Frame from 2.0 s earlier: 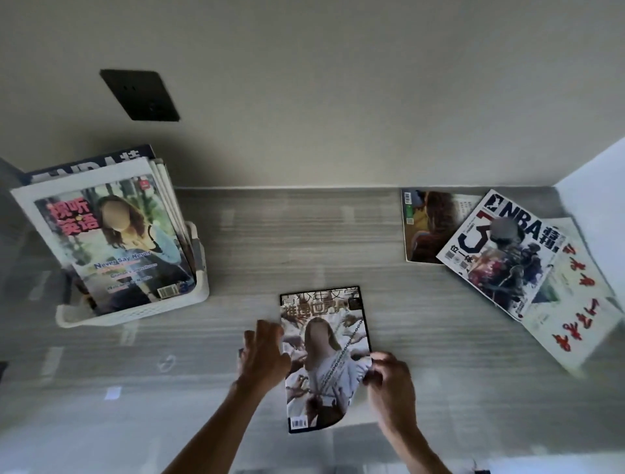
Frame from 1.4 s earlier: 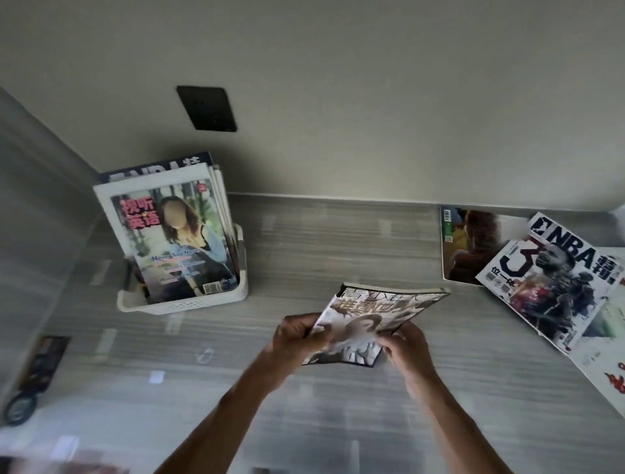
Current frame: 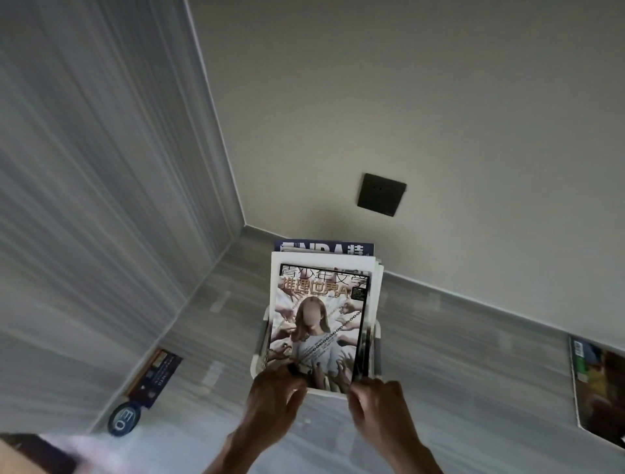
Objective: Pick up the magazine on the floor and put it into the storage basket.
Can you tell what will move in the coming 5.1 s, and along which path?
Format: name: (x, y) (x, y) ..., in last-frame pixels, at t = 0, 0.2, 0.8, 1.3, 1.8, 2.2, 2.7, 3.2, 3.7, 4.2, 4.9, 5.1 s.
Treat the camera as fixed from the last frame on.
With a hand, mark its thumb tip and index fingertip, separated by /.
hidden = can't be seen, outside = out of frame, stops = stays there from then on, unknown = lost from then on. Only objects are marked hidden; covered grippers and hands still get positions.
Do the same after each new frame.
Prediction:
small magazine with girl and reaching hands cover: (317, 330) (326, 351) (324, 330) (323, 329) (321, 326) (324, 336) (315, 339) stops
stack of assorted magazines: (325, 257) (325, 257) (329, 267) (339, 273) (338, 273) (343, 262) (329, 278) stops
left hand: (307, 388)/(310, 386) (295, 397)/(301, 380) (301, 306)/(284, 272) (310, 327)/(296, 300) (295, 338)/(274, 312) (295, 350)/(278, 310) (398, 379)/(392, 332) outside/(613, 447) outside outside outside outside
right hand: (349, 410)/(351, 408) (357, 411)/(359, 399) (360, 309)/(373, 283) (357, 337)/(369, 311) (360, 329)/(370, 313) (362, 325)/(369, 316) (439, 390)/(447, 379) outside outside outside outside outside

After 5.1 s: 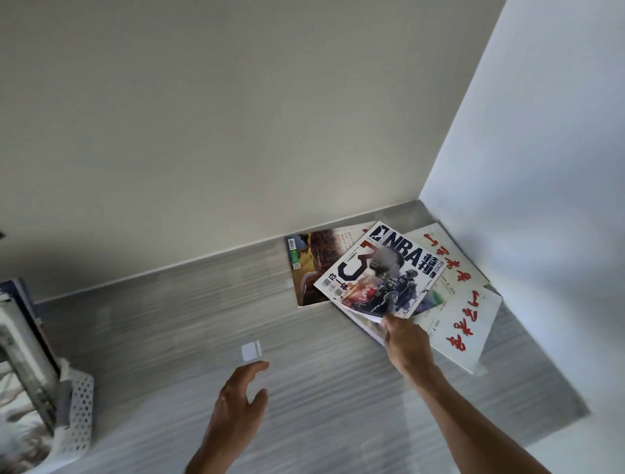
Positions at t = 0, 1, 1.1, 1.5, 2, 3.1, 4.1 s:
white NBA magazine with a large 3: (381, 272) (258, 385) (207, 394) outside outside outside outside
magazine with red calligraphy and green lotus cover: (436, 278) (436, 278) (436, 278) (436, 278) (436, 278) (416, 271) (373, 363)
left hand: (262, 392)/(270, 366) (167, 426)/(173, 424) (109, 448)/(118, 444) outside outside (322, 399)/(329, 364) (343, 402)/(326, 380)
right hand: (381, 333)/(376, 328) (276, 387)/(280, 374) (238, 394)/(232, 386) outside (9, 400)/(28, 378) (397, 328)/(396, 300) (419, 398)/(417, 385)

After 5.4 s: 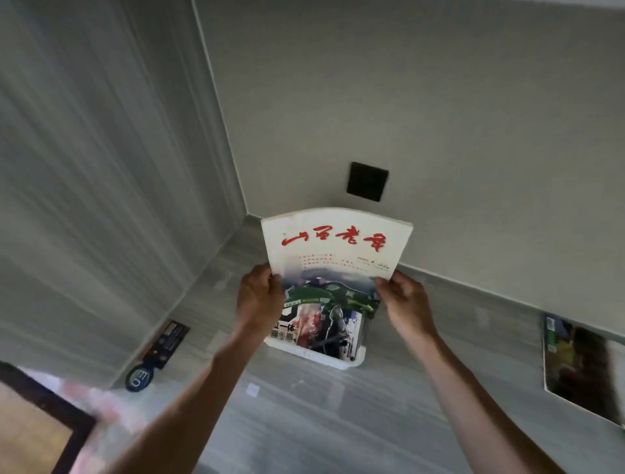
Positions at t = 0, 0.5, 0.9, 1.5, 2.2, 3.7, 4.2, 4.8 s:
magazine with red calligraphy and green lotus cover: (332, 266) (325, 291) (325, 291) (325, 291) (325, 291) (325, 291) hidden hidden
magazine with red calligraphy and brown landscape cover: outside outside outside outside outside (396, 301) (316, 288) (314, 288)
left hand: (273, 276)/(279, 273) (293, 302)/(284, 277) (506, 412)/(514, 380) outside (506, 451)/(513, 435) (343, 288)/(350, 285) (270, 273)/(276, 272) (426, 373)/(419, 342)
right hand: (372, 282)/(367, 273) (363, 324)/(374, 312) outside outside outside (448, 334)/(444, 332) (354, 297)/(352, 296) (473, 424)/(475, 413)

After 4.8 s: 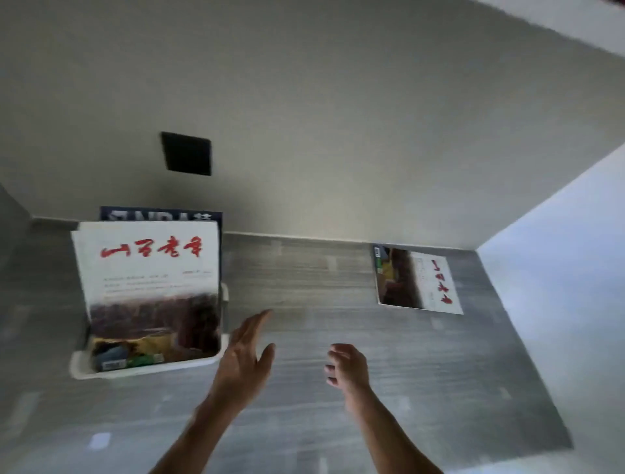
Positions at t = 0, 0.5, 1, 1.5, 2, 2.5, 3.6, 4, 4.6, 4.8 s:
magazine with red calligraphy and brown landscape cover: (416, 280) (416, 280) (416, 281) (385, 324) (380, 357) (375, 332) (153, 293) (182, 343) (184, 340) (179, 355)
stack of assorted magazines: (164, 215) (164, 215) (164, 215) (164, 215) (164, 215) (164, 215) (164, 215) (164, 215) (180, 265) (169, 296)
left hand: (284, 340)/(276, 311) (376, 333)/(366, 301) (358, 344)/(349, 315) (353, 364)/(346, 343) (354, 369)/(351, 362) (340, 368)/(346, 359) (152, 373)/(155, 354) (161, 410)/(158, 385) (150, 337)/(138, 306) (135, 352)/(114, 292)
right hand: (335, 358)/(335, 349) (413, 335)/(409, 326) (404, 305)/(394, 293) (401, 372)/(390, 367) (413, 407)/(401, 395) (401, 342)/(398, 340) (208, 374)/(192, 345) (217, 435)/(220, 408) (207, 323)/(229, 288) (216, 330)/(233, 281)

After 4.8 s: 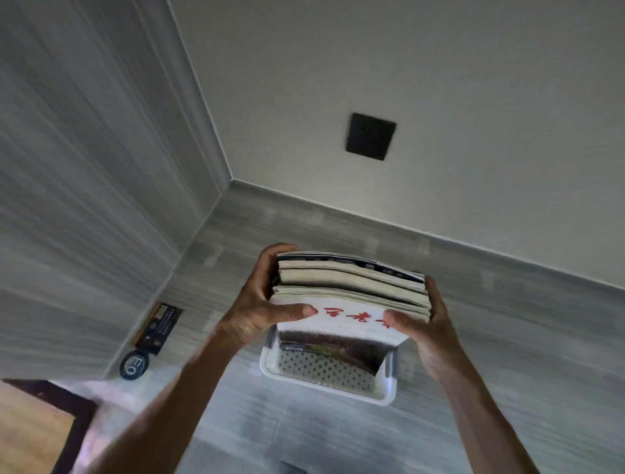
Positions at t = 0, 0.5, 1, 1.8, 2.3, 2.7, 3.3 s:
magazine with red calligraphy and brown landscape cover: (344, 330) (348, 328) (358, 340) (128, 279) (108, 278) (125, 292) (119, 297)
stack of assorted magazines: (352, 274) (376, 269) (366, 273) (135, 235) (116, 229) (104, 260) (110, 256)
white perforated plastic basket: (328, 371) (328, 371) (336, 371) (165, 324) (157, 319) (167, 320) (167, 320)
left hand: (313, 314)/(300, 255) (345, 307)/(354, 245) (347, 320)/(335, 266) (105, 287)/(64, 259) (90, 279)/(37, 249) (111, 346)/(67, 344) (104, 326)/(84, 337)
right hand: (382, 319)/(400, 274) (384, 323)/(412, 289) (349, 386)/(350, 381) (210, 304)/(215, 288) (190, 283)/(190, 285) (185, 253)/(197, 229) (132, 260)/(141, 238)

